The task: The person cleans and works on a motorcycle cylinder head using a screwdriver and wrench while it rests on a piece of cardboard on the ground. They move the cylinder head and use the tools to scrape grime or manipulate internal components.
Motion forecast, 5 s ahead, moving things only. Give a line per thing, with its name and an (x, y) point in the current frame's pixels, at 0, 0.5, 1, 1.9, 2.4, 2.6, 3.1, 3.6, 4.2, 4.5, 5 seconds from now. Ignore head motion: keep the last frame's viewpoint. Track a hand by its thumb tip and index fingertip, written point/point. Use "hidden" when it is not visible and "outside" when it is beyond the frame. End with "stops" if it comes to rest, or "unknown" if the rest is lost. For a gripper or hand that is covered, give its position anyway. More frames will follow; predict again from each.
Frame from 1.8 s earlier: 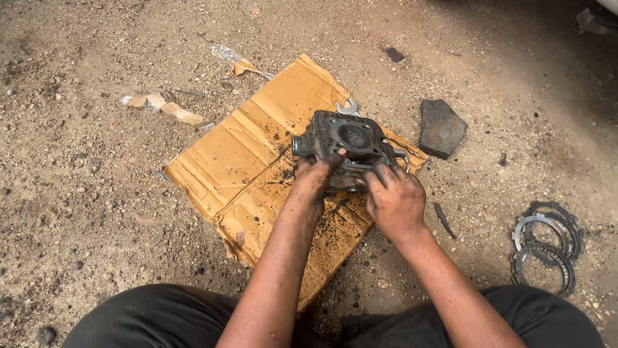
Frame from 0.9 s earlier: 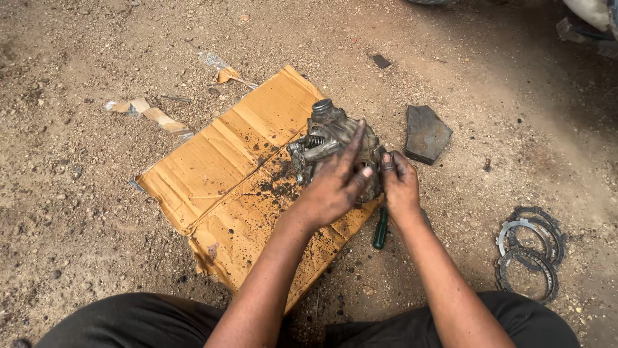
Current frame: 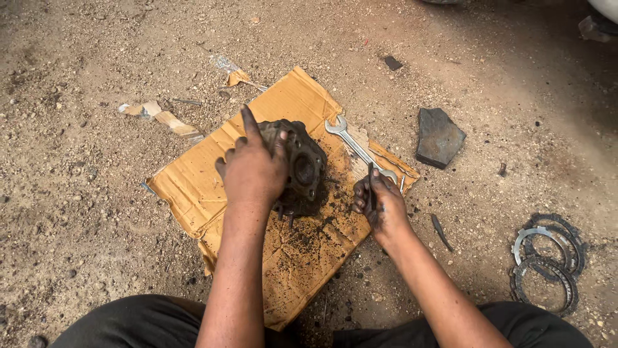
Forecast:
motorcycle cylinder head: (295, 168) (299, 169) (294, 170) (237, 157) (172, 157) (164, 140) (110, 142) stops
stained cardboard sheet: (274, 198) (274, 198) (274, 198) (274, 198) (274, 198) (274, 198) (274, 198) (279, 197) (294, 144) (341, 106) (422, 66)
silver open-end wrench: (360, 151) (360, 151) (360, 151) (360, 151) (360, 151) (365, 155) (390, 181) (477, 261) stops
green-handled screwdriver: (402, 186) (402, 186) (402, 186) (402, 186) (409, 183) (412, 218) (434, 217) (454, 217) stops
small flat metal scraper blade: (370, 177) (404, 168) (378, 177) (438, 194) stops
left hand: (285, 136)/(240, 108) (296, 146)/(260, 136) (287, 159)/(259, 151) (241, 162)/(210, 156) (132, 150)/(127, 157) (118, 124)/(92, 131) (124, 156)/(44, 133) (235, 161)/(201, 133) (219, 89)/(211, 93) (198, 66)/(198, 70) (181, 21)/(188, 24)
right hand: (375, 174)/(368, 181) (406, 169)/(401, 163) (377, 189)/(377, 180) (387, 206)/(406, 194) (394, 205)/(405, 184) (374, 189)/(374, 172) (399, 207)/(414, 195) (364, 210)/(378, 215) (383, 192)/(383, 188) (427, 158)/(435, 146) (542, 130)/(581, 118)

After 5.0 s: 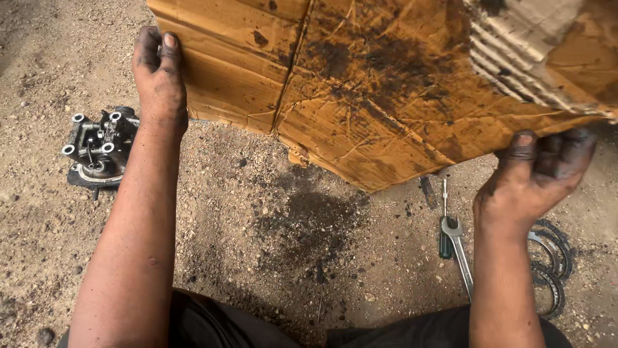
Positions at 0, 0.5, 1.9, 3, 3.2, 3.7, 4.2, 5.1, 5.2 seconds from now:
motorcycle cylinder head: (101, 150) (101, 150) (102, 146) (168, 165) (199, 162) (288, 181) (283, 201) (290, 188) (289, 188)
stained cardboard sheet: (372, 72) (332, 87) (299, 165) (303, 176) (303, 176) (274, 181) stops
silver open-end wrench: (463, 261) (463, 261) (463, 261) (463, 261) (463, 261) (463, 261) (463, 261) (453, 219) (457, 213)
left hand: (170, 33)/(178, 36) (226, 106)/(216, 89) (185, 145)/(153, 120) (150, 146)/(103, 130) (198, 139)/(152, 107) (265, 183)/(270, 105) (235, 184)/(209, 127) (311, 193)/(274, 135) (309, 195)/(277, 135)
right hand: (521, 130)/(561, 118) (400, 157)/(415, 130) (400, 169)/(420, 150) (376, 190)/(389, 182) (375, 191)/(386, 185) (384, 186)/(396, 174) (445, 212)/(466, 198) (447, 229)/(468, 214) (451, 226)/(476, 203)

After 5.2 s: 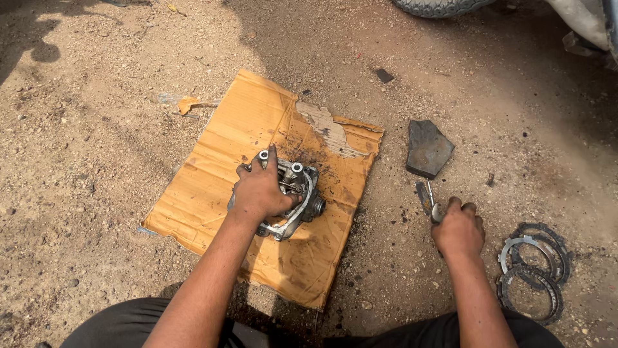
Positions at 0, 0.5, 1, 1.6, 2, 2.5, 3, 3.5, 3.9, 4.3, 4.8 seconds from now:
silver open-end wrench: (437, 214) (432, 214) (454, 230) (484, 250) stops
green-handled screwdriver: (432, 201) (432, 201) (432, 201) (432, 201) (401, 216) (283, 247) (283, 258) (274, 257) (260, 255) (299, 276) (284, 271)
left hand: (301, 201)/(269, 146) (285, 213)/(272, 145) (287, 212)/(273, 153) (289, 206)/(275, 154) (292, 203)/(274, 152) (293, 206)/(276, 151) (305, 187)/(270, 151) (315, 185)/(277, 149) stops
right hand: (435, 227)/(456, 205) (426, 227)/(437, 214) (424, 222)/(431, 214) (438, 212)/(449, 199) (420, 218)/(420, 204) (356, 244)/(341, 232) (323, 250)/(317, 239) (301, 243)/(302, 238) (297, 229)/(286, 240) (356, 230)/(338, 241) (312, 234)/(301, 249)

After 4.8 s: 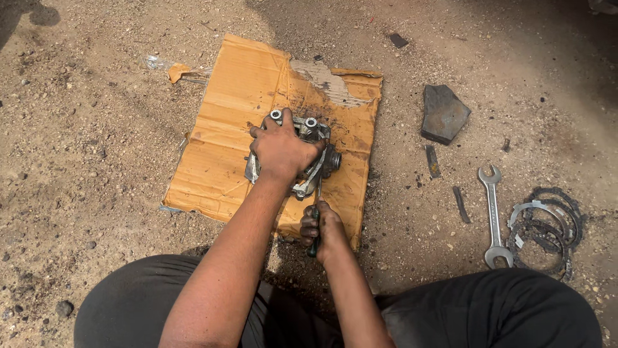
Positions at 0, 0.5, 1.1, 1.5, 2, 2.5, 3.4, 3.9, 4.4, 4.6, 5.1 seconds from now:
green-handled screwdriver: (316, 218) (291, 212) (293, 231) (308, 224) (352, 208) (346, 194) (330, 197) (386, 176) (353, 189) (351, 191) (354, 181)
left hand: (327, 145)/(283, 109) (322, 148)/(284, 113) (335, 166)/(311, 112) (305, 185)/(328, 142) (321, 168)/(313, 126) (325, 167)/(315, 123) (321, 166)/(313, 121) (324, 138)/(298, 114) (319, 159)/(314, 113) stops
right hand: (322, 200)/(312, 214) (308, 199)/(291, 210) (308, 199)/(293, 210) (315, 206)/(301, 218) (353, 198)/(351, 201) (341, 194)/(335, 189) (328, 194)/(327, 194) (365, 169)/(362, 174) (342, 192)/(335, 190) (337, 192)/(330, 190) (337, 187)/(333, 187)

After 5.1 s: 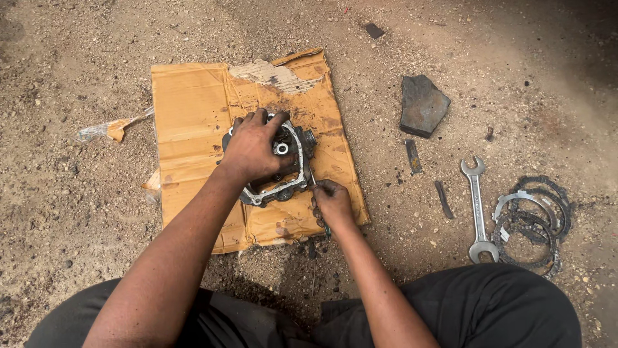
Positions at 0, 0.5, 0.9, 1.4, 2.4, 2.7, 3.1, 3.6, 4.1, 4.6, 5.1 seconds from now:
motorcycle cylinder head: (270, 159) (270, 161) (265, 161) (254, 160) stops
silver open-end wrench: (478, 209) (478, 209) (478, 209) (478, 209) (474, 202) (436, 221) (343, 284) (353, 295) (357, 289) (309, 290) (352, 295)
green-handled screwdriver: (317, 193) (311, 205) (312, 206) (310, 222) (310, 223) (311, 226) (311, 223) (309, 223) (303, 224) (301, 220) (302, 218)
left hand: (290, 162)/(283, 115) (296, 158)/(276, 110) (290, 194)/(284, 126) (299, 230)/(321, 211) (300, 219)/(313, 216) (300, 220)/(313, 216) (301, 219)/(311, 215) (294, 219)/(305, 215) (296, 219)/(303, 209) (295, 212)/(303, 204) (294, 210)/(299, 205)
right hand: (315, 190)/(311, 190) (329, 186)/(320, 195) (334, 183)/(319, 192) (340, 180)/(316, 183) (469, 222)/(484, 213) (423, 228)/(423, 228) (336, 289)/(337, 294) (332, 291)/(329, 295) (342, 283)/(339, 282) (305, 304)/(308, 305) (341, 300)/(339, 300)

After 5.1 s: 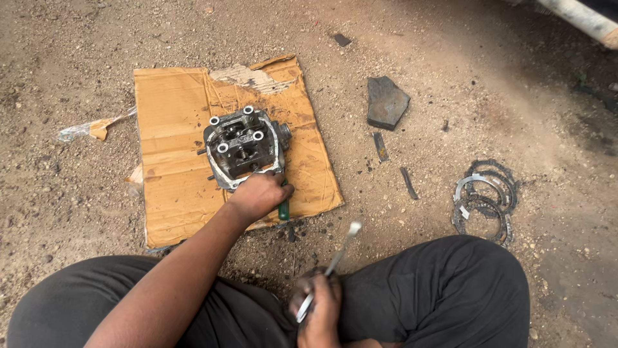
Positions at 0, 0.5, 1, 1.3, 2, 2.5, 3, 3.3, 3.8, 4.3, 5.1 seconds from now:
silver open-end wrench: (328, 271) (312, 270) (277, 267) (330, 260) (321, 256) (314, 207) (307, 166) (296, 193) (288, 175) (384, 181) (364, 175)
green-handled screwdriver: (283, 204) (279, 205) (257, 211) (267, 211) (281, 196) (284, 191) (287, 172) (285, 148) (288, 162) (247, 127) (267, 144)
left hand: (276, 196)/(280, 192) (270, 197)/(271, 195) (260, 198)/(266, 193) (276, 201)/(271, 195) (280, 183)/(280, 176) (280, 181)/(281, 176) (287, 170)/(281, 167) (292, 161)/(286, 158) (298, 162)/(294, 156) (269, 125)/(264, 135) (276, 150)/(269, 148)
right hand: (318, 276)/(317, 277) (288, 274)/(290, 275) (276, 287)/(275, 286) (323, 259)/(319, 268) (314, 260)/(312, 265) (308, 223)/(308, 220) (335, 196)/(341, 183) (317, 220)/(323, 211) (317, 207)/(323, 191) (355, 192)/(362, 194) (347, 193)/(353, 190)

